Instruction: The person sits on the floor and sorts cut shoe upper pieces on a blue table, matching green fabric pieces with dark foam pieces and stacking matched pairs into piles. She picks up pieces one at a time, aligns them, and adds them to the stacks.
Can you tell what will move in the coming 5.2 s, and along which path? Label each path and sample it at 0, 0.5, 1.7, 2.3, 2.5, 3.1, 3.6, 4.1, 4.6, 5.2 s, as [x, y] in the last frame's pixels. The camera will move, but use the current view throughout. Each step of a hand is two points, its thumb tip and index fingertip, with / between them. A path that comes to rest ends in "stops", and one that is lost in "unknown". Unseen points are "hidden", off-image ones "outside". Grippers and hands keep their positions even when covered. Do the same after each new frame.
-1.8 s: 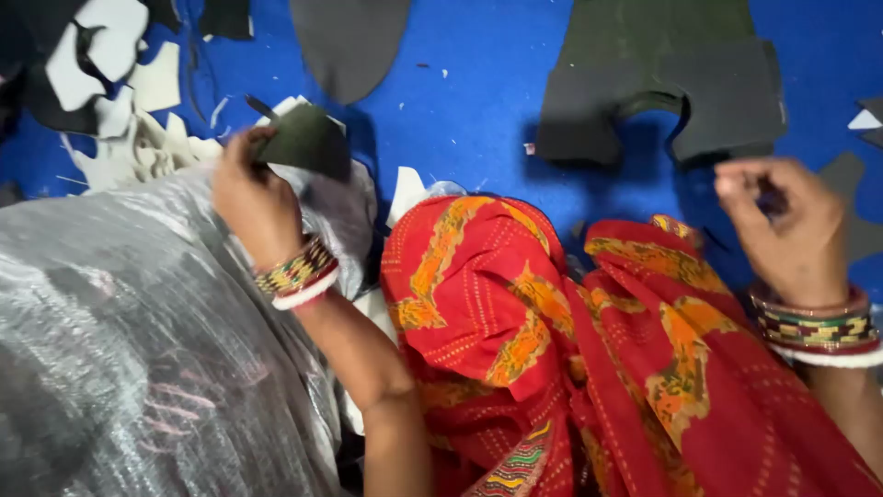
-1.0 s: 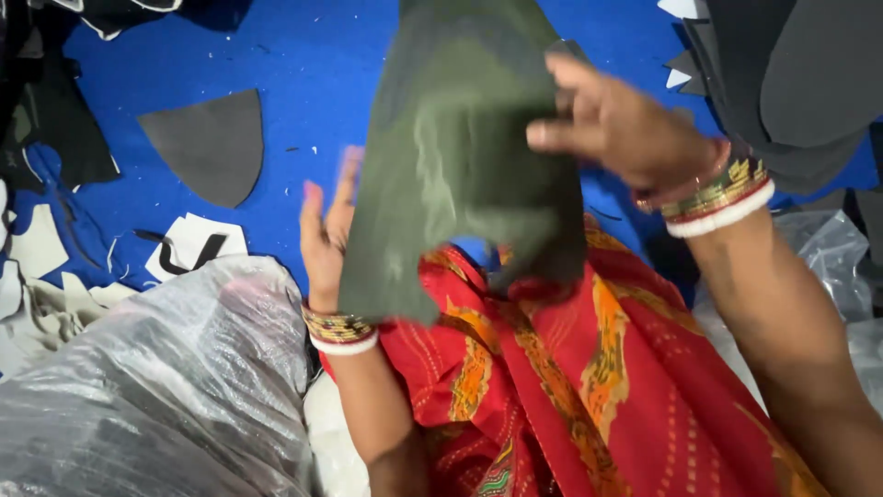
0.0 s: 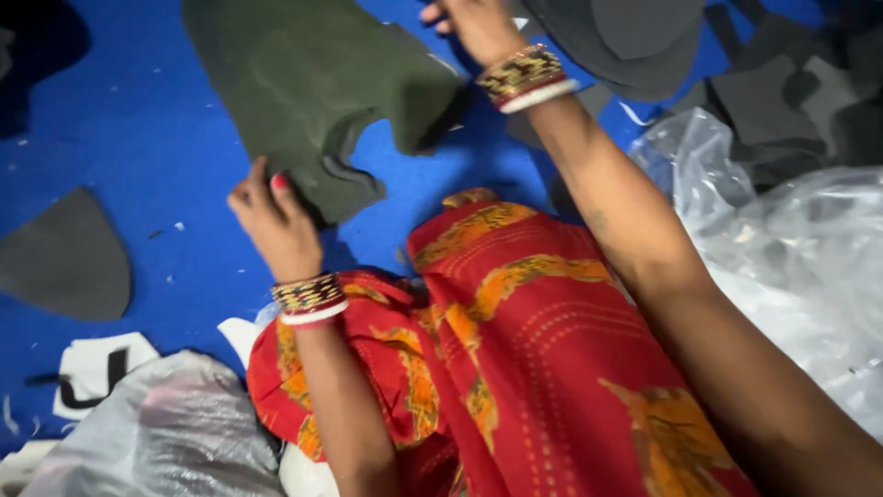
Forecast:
dark gray foam piece: [531, 127] [564, 93] [391, 89] [393, 90] [397, 92] [444, 66] [431, 86] stops
dark gray foam piece: hidden hidden hidden hidden hidden hidden hidden [755, 106] [447, 188] [379, 153]
left hand: [285, 180]/[266, 166] [292, 181]/[268, 158] [413, 154]/[366, 127] [417, 155]/[400, 142] [417, 158]/[401, 145] [371, 174]/[337, 141] [348, 190]/[330, 167] [351, 187]/[337, 165] [453, 218]/[418, 173] [357, 190]/[342, 189]
right hand: outside/[429, 6] [550, 142]/[568, 73] [431, 64]/[441, 61] [435, 71]/[447, 63] [436, 77]/[446, 68] [360, 144]/[338, 80] [690, 133]/[706, 101] [737, 123]/[786, 93] [461, 160]/[440, 149] [430, 153]/[426, 127]

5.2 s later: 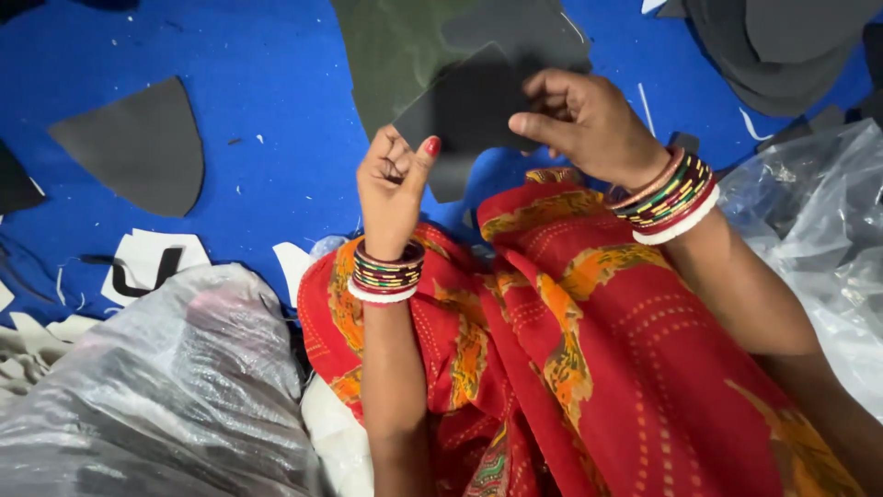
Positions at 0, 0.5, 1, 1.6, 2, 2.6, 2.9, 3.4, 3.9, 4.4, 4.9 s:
green fabric shoe upper: [400, 41] [400, 41] [400, 41] [400, 41] [400, 41] [400, 41] [400, 41] [400, 41] outside hidden hidden
stack of paired green uppers and foam: [445, 89] [445, 89] [445, 89] [445, 89] [445, 89] [445, 89] [445, 89] [445, 89] [442, 53] hidden hidden
dark gray foam piece: [517, 28] [517, 28] [517, 28] [517, 28] [517, 28] [517, 28] [517, 28] [520, 42] [523, 56] outside hidden
dark gray foam piece: [466, 110] [630, 169] stops
dark gray foam piece: hidden hidden [868, 156] [491, 102] [392, 127] [406, 125] [412, 119] [406, 108] [400, 97] outside hidden
left hand: [431, 144]/[415, 140] [426, 146]/[424, 128] [442, 152]/[441, 134] [462, 165]/[453, 131] [358, 146]/[352, 133] [376, 147]/[372, 139] [391, 148]/[365, 134] [483, 118]/[443, 47] [338, 101]/[335, 86] [347, 95]/[351, 78] [358, 84]/[352, 64]
right hand: [518, 122]/[518, 96] [738, 150]/[745, 143] [816, 182]/outside [515, 103]/[538, 95] [439, 139]/[437, 131] [447, 139]/[447, 130] [446, 141]/[453, 133] [477, 60]/[483, 2] [508, 47]/[518, 3] unknown

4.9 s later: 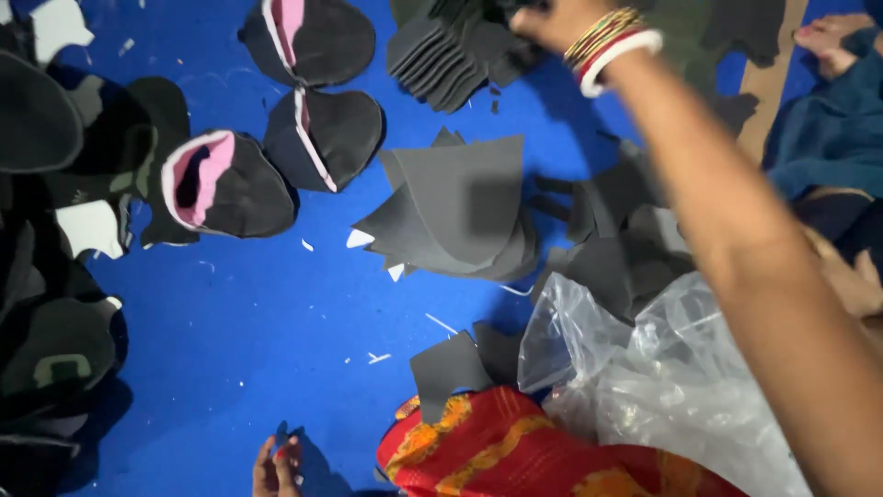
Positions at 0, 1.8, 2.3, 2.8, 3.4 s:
dark gray foam piece: [447, 370] [447, 370] [447, 370] [483, 414] [495, 425]
clear plastic bag: [669, 380] outside outside outside outside

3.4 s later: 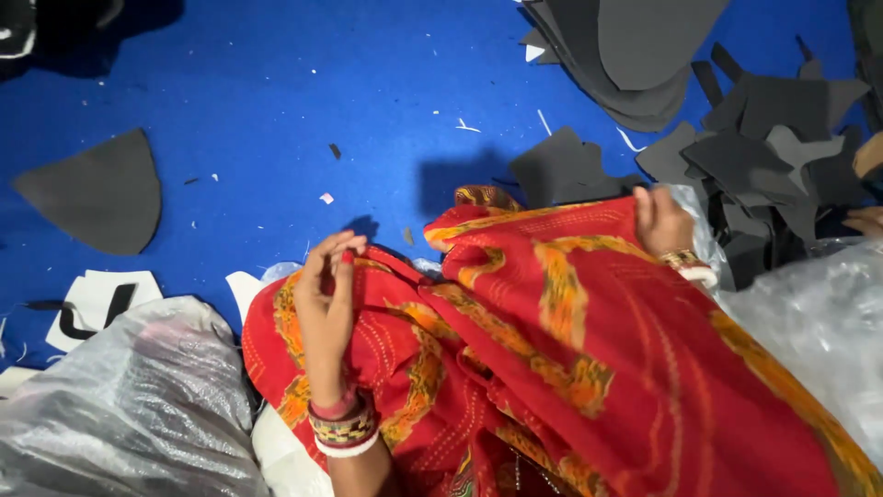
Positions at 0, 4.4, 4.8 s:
left hand: [342, 255]/[344, 233] [142, 263]/[98, 238] [339, 203]/[295, 157]
right hand: [634, 189]/[644, 201] [844, 54]/outside outside

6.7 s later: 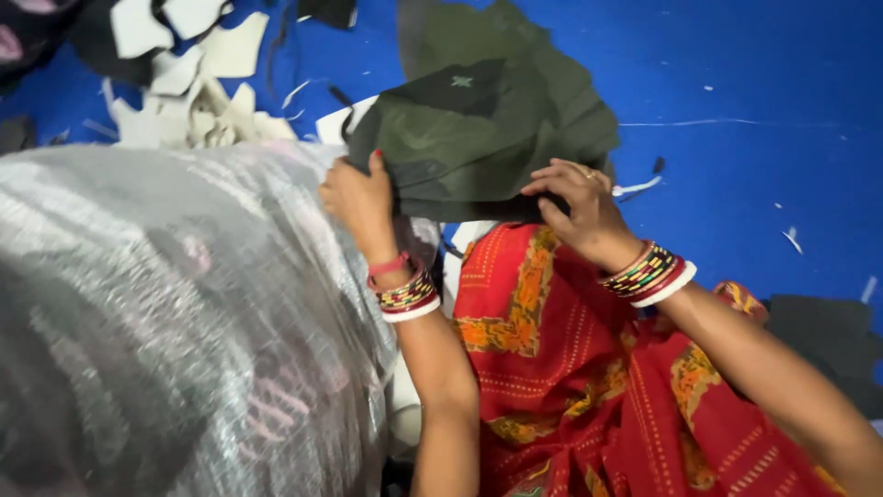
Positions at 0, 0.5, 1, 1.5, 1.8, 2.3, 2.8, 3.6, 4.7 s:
bundle of green shoe uppers: [483, 124] [464, 129] stops
dark green patterned shoe upper: [448, 94] [490, 55] [536, 34] outside hidden hidden hidden hidden hidden
green and black shoe upper with logo: hidden hidden [480, 135] [480, 135] [569, 42] [622, 191] [623, 200] [649, 215] [746, 169]
left hand: [378, 153]/[350, 164] [482, 113]/[447, 77] [431, 159]/[374, 127] [541, 206]/[446, 101] [630, 223]/[631, 195] [626, 274]/[622, 233] [656, 300]/[653, 266] [666, 285]/[655, 247] [703, 166]/[684, 109]
right hand: [546, 206]/[529, 191] [481, 110]/[492, 64] outside outside outside [730, 350]/[778, 325] [724, 327]/[760, 326] [786, 323]/[839, 214] outside

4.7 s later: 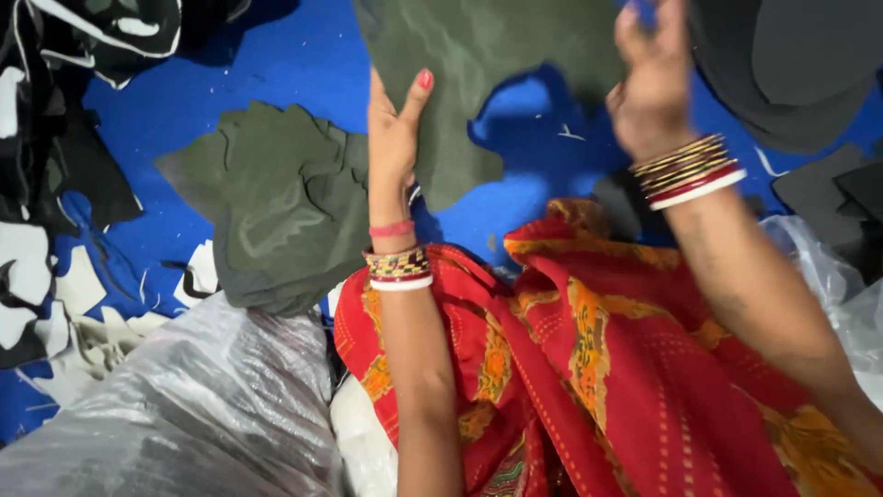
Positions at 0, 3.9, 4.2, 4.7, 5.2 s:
green and black shoe upper with logo: [476, 55] [434, 122] stops
dark gray foam piece: hidden [534, 115] [527, 112] [559, 95] [553, 111]
left hand: [424, 88]/[384, 54] [526, 160]/[512, 141] [528, 158]/[509, 142] [533, 163]/[507, 104] [542, 156]/[532, 110]
right hand: [621, 21]/[615, 10] [565, 106]/[574, 102] [560, 105]/[574, 99] [518, 154]/[517, 96] [582, 185]/[583, 149]

